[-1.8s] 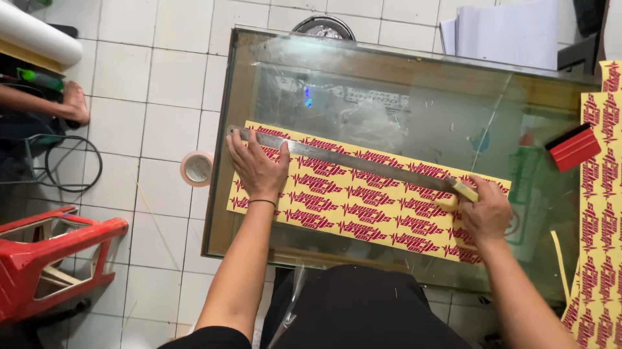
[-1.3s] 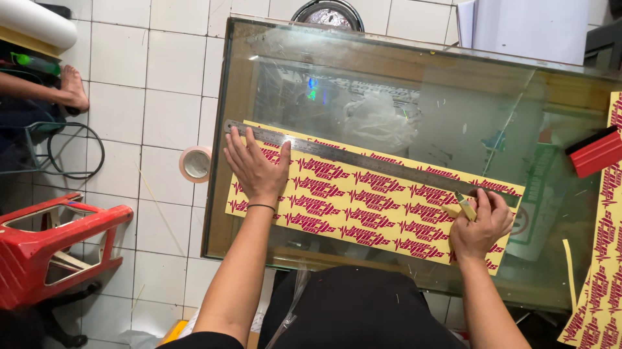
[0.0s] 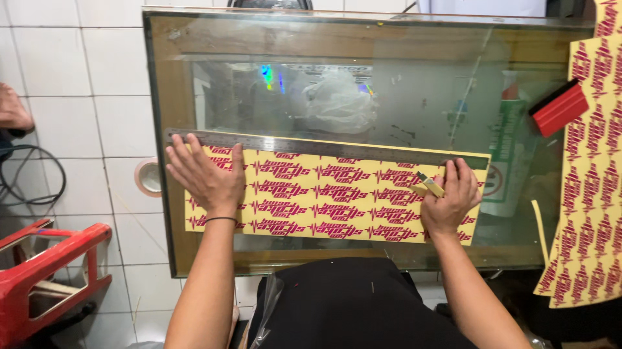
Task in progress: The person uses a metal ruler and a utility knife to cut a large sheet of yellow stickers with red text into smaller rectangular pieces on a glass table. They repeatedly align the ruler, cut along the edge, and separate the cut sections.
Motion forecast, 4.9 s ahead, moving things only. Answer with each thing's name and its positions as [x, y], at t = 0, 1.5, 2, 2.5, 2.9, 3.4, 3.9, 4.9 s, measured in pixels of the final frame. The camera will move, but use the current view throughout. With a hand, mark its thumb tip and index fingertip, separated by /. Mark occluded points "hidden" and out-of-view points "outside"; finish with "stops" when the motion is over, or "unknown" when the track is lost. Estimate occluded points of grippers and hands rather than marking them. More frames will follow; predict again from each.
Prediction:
metal ruler: [326, 149] [321, 147] [322, 147] [321, 147] [337, 150] stops
left hand: [243, 145]/[192, 135] [239, 145]/[196, 136] [237, 146]/[197, 136] [237, 147]/[197, 136] [228, 148]/[192, 139] stops

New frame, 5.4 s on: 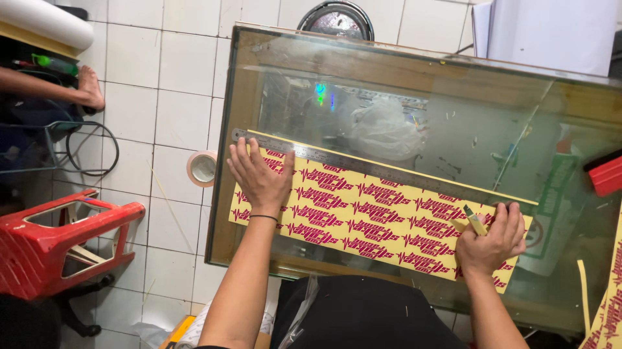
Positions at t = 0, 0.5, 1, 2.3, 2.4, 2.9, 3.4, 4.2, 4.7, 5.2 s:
metal ruler: [385, 172] [373, 173] [350, 167] [373, 165] [375, 168] [366, 165] [377, 170] [432, 185] stops
yellow utility knife: [475, 221] [494, 208] [267, 124] [361, 154] [362, 154] [356, 152] [421, 173] [445, 175] stops
left hand: [291, 152]/[252, 139] [309, 157]/[251, 141] [313, 156]/[253, 139] [325, 149]/[273, 138] [355, 162]/[315, 151] [407, 172]/[341, 159] [407, 172]/[342, 158] [485, 200]/[415, 178] [489, 197]/[416, 176] [490, 198]/[415, 176]
right hand: [480, 219]/[499, 205] [479, 208]/[487, 185] [277, 134]/[262, 120] [373, 159]/[356, 150] [374, 158]/[355, 152] [368, 155]/[354, 152] [431, 182]/[414, 173] [464, 180]/[441, 174] stops

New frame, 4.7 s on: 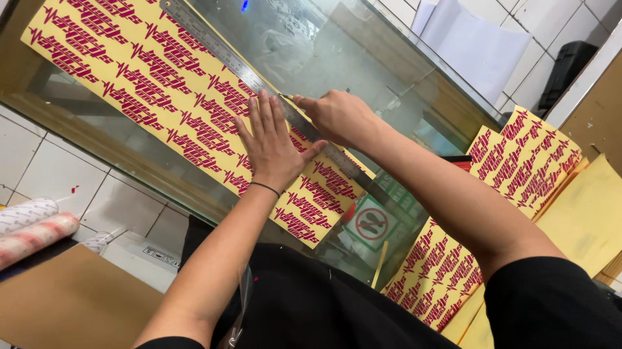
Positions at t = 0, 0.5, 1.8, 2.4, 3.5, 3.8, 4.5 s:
metal ruler: [287, 110] [285, 109] [284, 107] [289, 111] [273, 125] [265, 121] [259, 119]
yellow utility knife: [296, 102] [295, 102] [309, 116] [395, 193] [337, 109] [347, 18] [232, 51]
thin yellow offcut strip: hidden hidden hidden [303, 111] [299, 105] [221, 44] outside
left hand: [329, 145]/[274, 98] [330, 147]/[274, 98] [329, 149]/[274, 99] [329, 144]/[276, 98] [290, 165]/[263, 116] [245, 109]/[233, 70] outside
right hand: [310, 110]/[298, 104] [309, 110]/[297, 104] [313, 139]/[305, 117] [409, 213]/[395, 196] [334, 125]/[342, 124] [333, 31]/[336, 26] [224, 48]/[242, 58]

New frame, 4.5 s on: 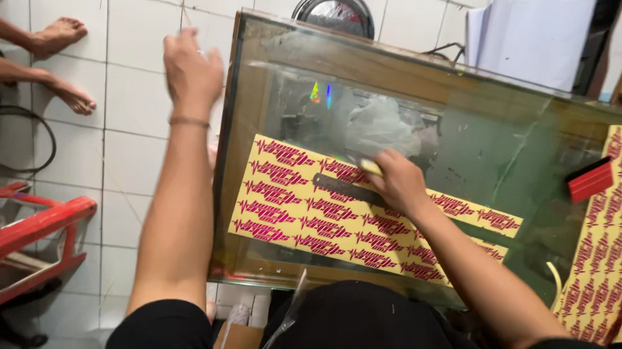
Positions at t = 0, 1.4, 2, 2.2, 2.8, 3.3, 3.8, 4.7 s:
metal ruler: [428, 219] [446, 223] [458, 204] [457, 200] [450, 197] stops
yellow utility knife: [369, 167] [402, 208] [417, 181] [415, 181] [409, 178] [412, 178] [416, 181] [260, 114]
yellow sticker sheet with red text: [374, 215] [374, 215] [371, 193] [373, 197] [386, 208] [387, 210] [379, 206] [368, 198]
thin yellow offcut strip: [187, 15] [191, 108] stops
clear tape scrap: hidden hidden hidden hidden [255, 128] [239, 122] [235, 107] hidden
left hand: [209, 52]/[198, 44] [252, 130]/[255, 123] [250, 94]/[249, 98] [238, 98]/[238, 96] [251, 154]/[254, 153] [232, 129]/[234, 124] [230, 106]/[230, 103] [240, 115]/[243, 118]
right hand: [363, 168]/[378, 168] [405, 216]/[407, 203] [419, 192]/[425, 182] [418, 190]/[423, 176] [415, 188]/[421, 175] [417, 188]/[423, 179] [415, 191]/[424, 178] [256, 126]/[254, 119]

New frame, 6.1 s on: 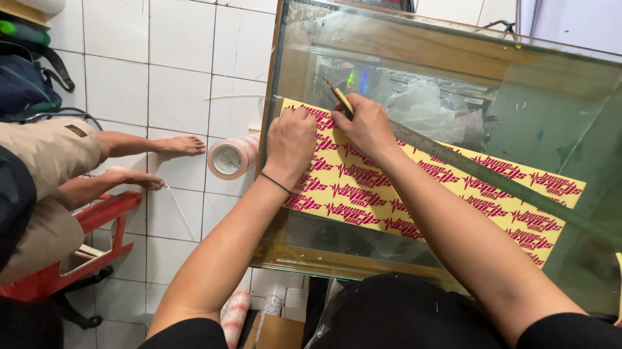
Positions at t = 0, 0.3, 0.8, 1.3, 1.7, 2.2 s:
metal ruler: [511, 185] [511, 185] [511, 185] [511, 185] [511, 185] [481, 162]
yellow utility knife: [341, 98] [340, 100] [340, 102] [340, 104] [416, 166] [587, 197]
yellow sticker sheet with red text: [420, 184] [421, 188] [419, 184] [424, 188] [428, 194] [444, 197]
left hand: [313, 122]/[309, 129] [311, 130]/[312, 132] [250, 80]/[249, 85] [196, 143]/[205, 150] [223, 162]/[220, 170] [356, 138]/[337, 109]
right hand: [334, 113]/[337, 110] [334, 113]/[337, 110] [334, 117]/[338, 112] [331, 120]/[336, 111] [413, 174]/[414, 175] [572, 203]/[584, 191]

